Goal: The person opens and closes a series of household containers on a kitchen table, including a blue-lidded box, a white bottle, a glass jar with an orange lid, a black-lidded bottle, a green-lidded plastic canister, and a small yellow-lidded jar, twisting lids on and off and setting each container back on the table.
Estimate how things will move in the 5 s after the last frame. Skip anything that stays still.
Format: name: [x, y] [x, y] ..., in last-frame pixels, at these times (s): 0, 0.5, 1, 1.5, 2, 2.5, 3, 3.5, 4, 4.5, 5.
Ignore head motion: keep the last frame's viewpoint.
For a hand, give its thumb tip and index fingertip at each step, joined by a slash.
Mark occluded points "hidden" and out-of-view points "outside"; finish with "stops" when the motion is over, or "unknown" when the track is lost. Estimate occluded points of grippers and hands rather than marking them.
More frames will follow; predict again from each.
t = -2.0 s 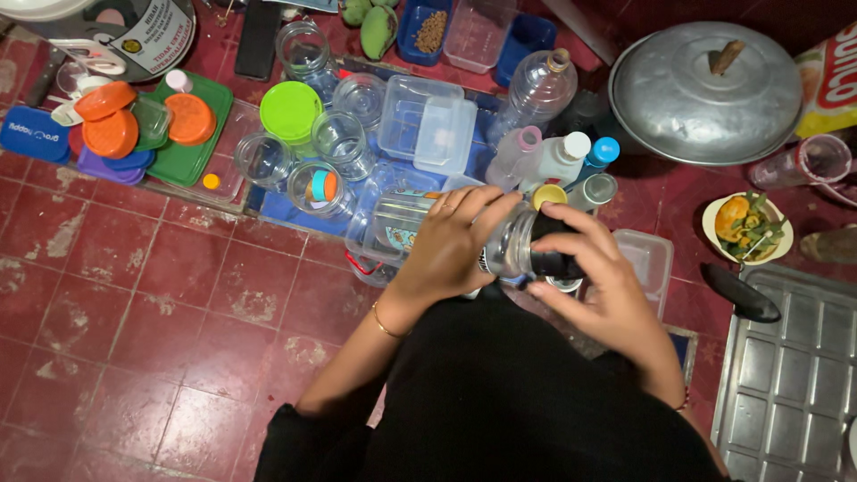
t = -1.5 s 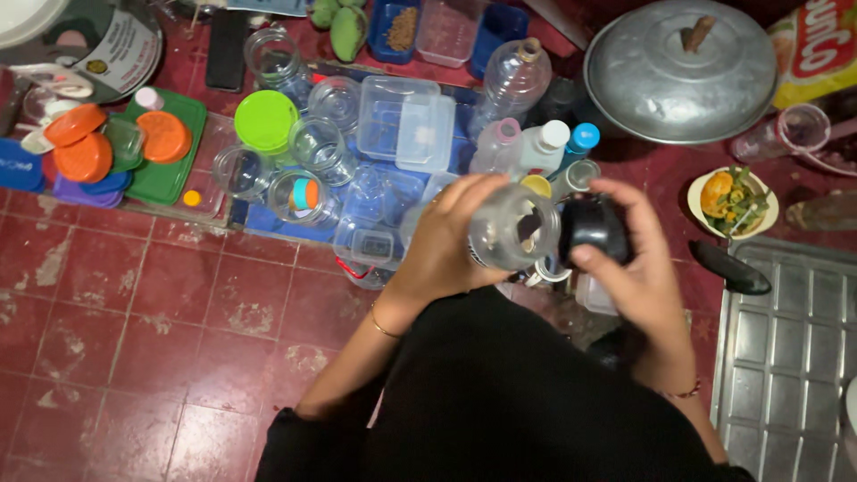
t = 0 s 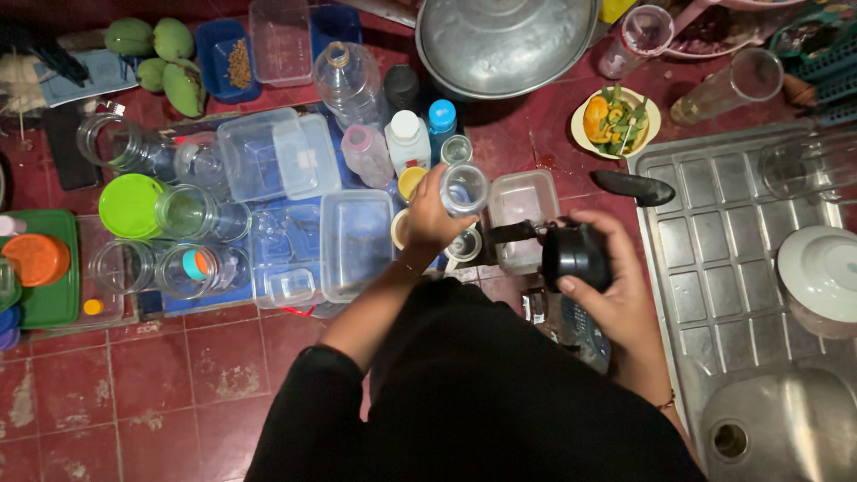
clear plastic drinking bottle: [459, 193] [462, 194] [458, 190] [443, 164] stops
black bottle lid with strap: [576, 258] [575, 251] [564, 236] [480, 231] [235, 364] outside outside outside outside outside outside
left hand: [475, 219]/[444, 163] [475, 213]/[446, 165] [478, 213]/[432, 161] [420, 266]/[397, 235] [205, 445]/[168, 424] outside outside outside outside outside outside
right hand: [557, 282]/[577, 217] [558, 272]/[576, 213] [551, 257]/[560, 199] [464, 273]/[439, 212] [143, 459]/[125, 406] outside outside outside outside outside outside

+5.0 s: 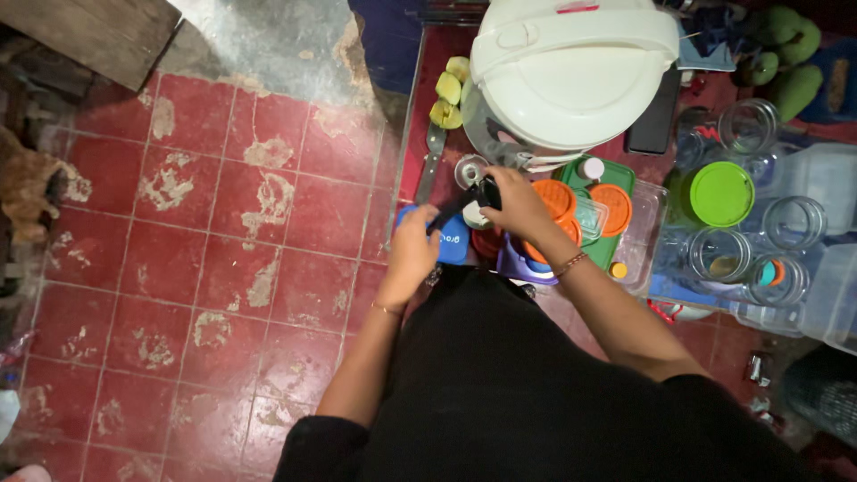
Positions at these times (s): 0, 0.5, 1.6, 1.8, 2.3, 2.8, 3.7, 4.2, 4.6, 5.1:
black bottle lid with strap: [486, 193] [482, 192] [471, 170] stops
green plastic canister with bee print: [704, 197] [704, 197] [704, 197] [704, 197] [704, 197] [704, 197] [704, 197] [704, 197] [655, 176] [713, 159]
round lime-green lid: [722, 193] [722, 193] [722, 193] [722, 193] [722, 193] [722, 193] [722, 193] [722, 193] [680, 165] [755, 156]
left hand: [437, 230]/[434, 209] [451, 247]/[443, 213] [577, 326]/[589, 255] [630, 373]/[650, 301] [737, 473]/[780, 406] [775, 423]/[822, 354] [850, 300]/[838, 226] [816, 274]/[782, 216] [764, 260]/[727, 210] [768, 237]/[730, 189]
right hand: [482, 212]/[486, 171] [482, 209]/[488, 165] [581, 296]/[607, 253] [635, 342]/[667, 302] [742, 442]/[786, 418] [786, 402]/[826, 379] [853, 253]/outside [699, 189]/[739, 145] [690, 191]/[735, 134] [770, 192]/[845, 126]

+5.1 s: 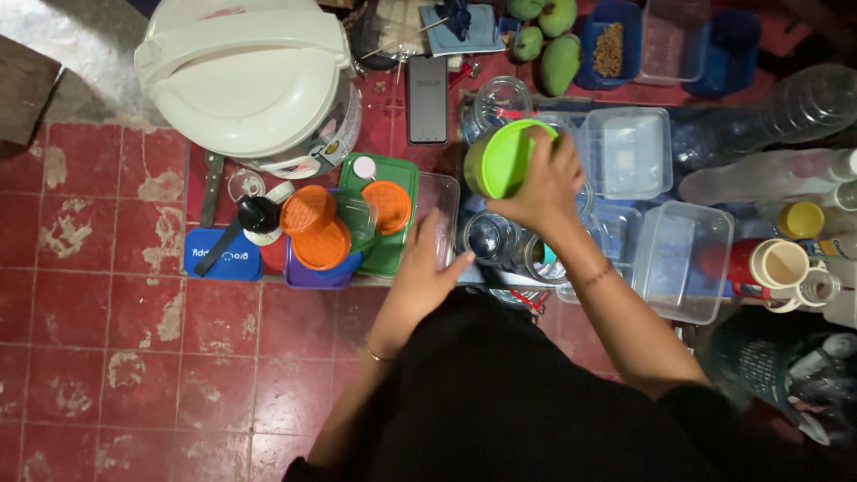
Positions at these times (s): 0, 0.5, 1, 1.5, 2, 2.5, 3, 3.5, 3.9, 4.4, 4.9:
green plastic canister with bee print: [498, 165] [489, 207] [506, 231] [511, 234] [517, 246] [510, 235] [526, 241] [517, 238] [515, 233] [512, 237] [517, 249]
round lime-green lid: [520, 159] [548, 211] [567, 250] [580, 252] [586, 274] [583, 248] [600, 262] [585, 260] [628, 266] [601, 268] [595, 274]
left hand: [469, 257]/[434, 210] [473, 219]/[483, 201] [492, 265]/[468, 180] [496, 267]/[479, 182] [502, 263]/[493, 187] [494, 252]/[496, 193] [507, 285]/[487, 182] [497, 263]/[492, 188] [464, 223]/[500, 210] [472, 234]/[501, 218] [494, 266]/[497, 208]
right hand: [490, 205]/[534, 129] [525, 271]/[576, 170] [555, 266]/[569, 187] [590, 283]/[597, 178] [577, 306]/[598, 208] [560, 314]/[604, 195] [606, 279]/[585, 196] [580, 280]/[600, 189] [598, 334]/[659, 192] [569, 334]/[631, 203] [580, 293]/[602, 206]

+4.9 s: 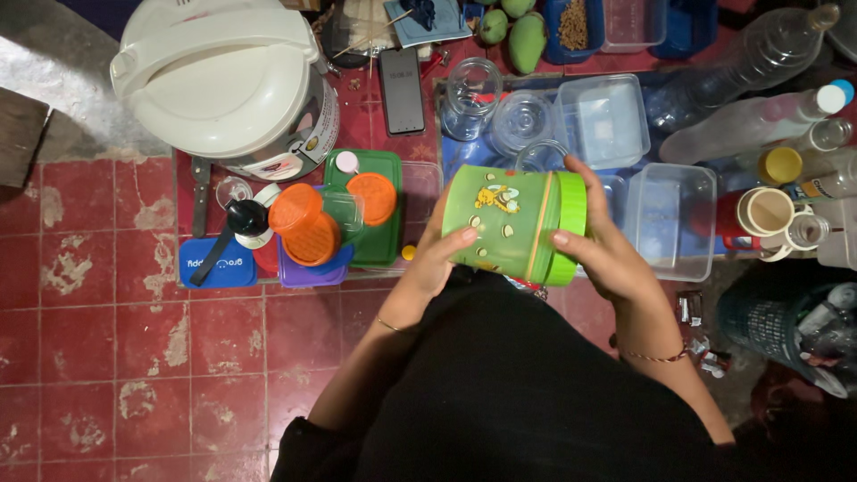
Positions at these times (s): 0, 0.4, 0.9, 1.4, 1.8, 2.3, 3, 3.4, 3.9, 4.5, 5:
green plastic canister with bee print: [497, 221] [487, 212] [463, 188] [463, 198] [436, 198] [310, 261] [294, 304] [304, 270] [288, 290] [305, 288] [375, 228]
round lime-green lid: [569, 228] [564, 217] [553, 240] [538, 235] [539, 214] [385, 204] [294, 214] [338, 201] [309, 205] [309, 208] [320, 216]
clear plastic inner cup: [529, 214] [525, 212] [487, 181] [485, 190] [445, 191] [285, 258] [259, 304] [275, 266] [256, 290] [270, 290] [366, 217]
left hand: [471, 232]/[470, 180] [441, 207]/[475, 199] [407, 194]/[449, 177] [405, 203]/[445, 187] [360, 209]/[405, 184] [223, 322]/[258, 260] [212, 375]/[246, 312] [214, 330]/[249, 273] [204, 355]/[235, 295] [217, 354]/[245, 298] [301, 250]/[344, 210]
right hand: [552, 241]/[567, 162] [532, 272]/[581, 154] [540, 296]/[541, 183] [522, 289]/[522, 180] [511, 251]/[526, 150] [362, 239]/[350, 157] [283, 256]/[248, 183] [302, 237]/[277, 166] [297, 251]/[272, 175] [304, 244]/[264, 189] [395, 261]/[383, 233]

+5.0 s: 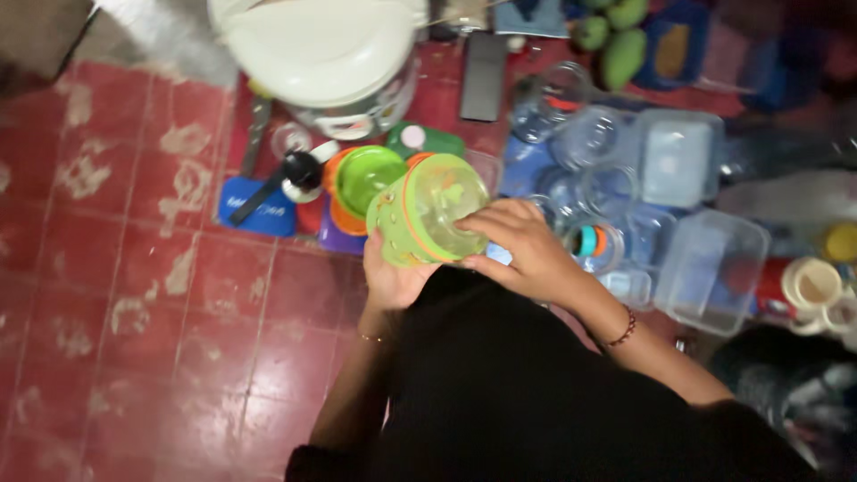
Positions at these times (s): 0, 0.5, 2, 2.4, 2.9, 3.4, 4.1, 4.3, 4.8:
green plastic canister with bee print: [427, 212] [561, 143] [527, 165] stops
clear plastic inner cup: [446, 205] [575, 132] [533, 162] [664, 125] [754, 58] [705, 72] [715, 62] stops
left hand: [371, 224]/[415, 190] [491, 171]/[497, 173] [479, 229]/[481, 220] [511, 231]/[510, 218] [604, 219]/[599, 184] [616, 214]/[608, 177] [601, 247]/[598, 195] [591, 255]/[582, 203] [620, 317]/[588, 271]
right hand: [470, 258]/[463, 226] [595, 190]/[597, 181] [559, 188]/[559, 185] [695, 150]/[697, 145] [792, 67]/[793, 60] [743, 73]/[755, 48] [650, 241]/[639, 209] [729, 406]/[675, 377] outside/[727, 479]

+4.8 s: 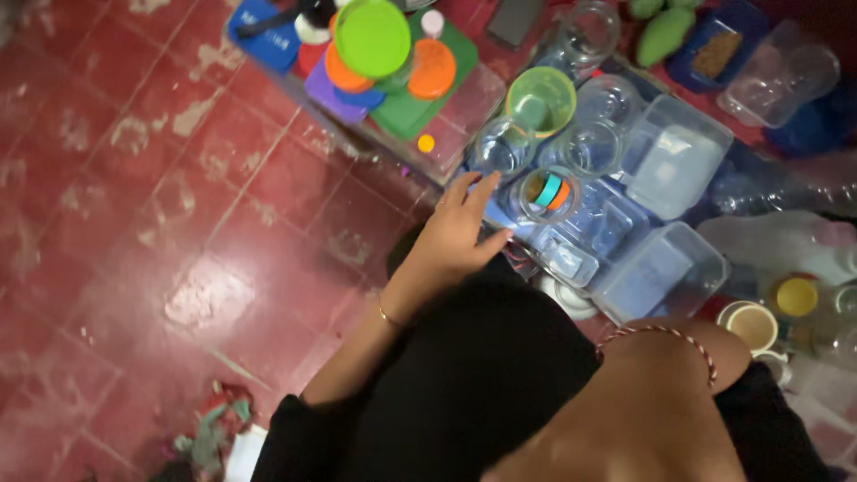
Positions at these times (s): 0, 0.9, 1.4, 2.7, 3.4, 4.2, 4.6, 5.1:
small glass jar with red label: [774, 293] [774, 293] [774, 293] [774, 293] [790, 358] [842, 422] [834, 436] [849, 442]
small yellow jar lid: [795, 296] [795, 296] [795, 296] [795, 296] [812, 356] outside outside outside
left hand: [507, 231]/[492, 171] outside/[557, 420] outside outside outside outside outside outside
right hand: [498, 344]/[462, 296] [588, 478]/[611, 419] outside outside outside outside outside outside

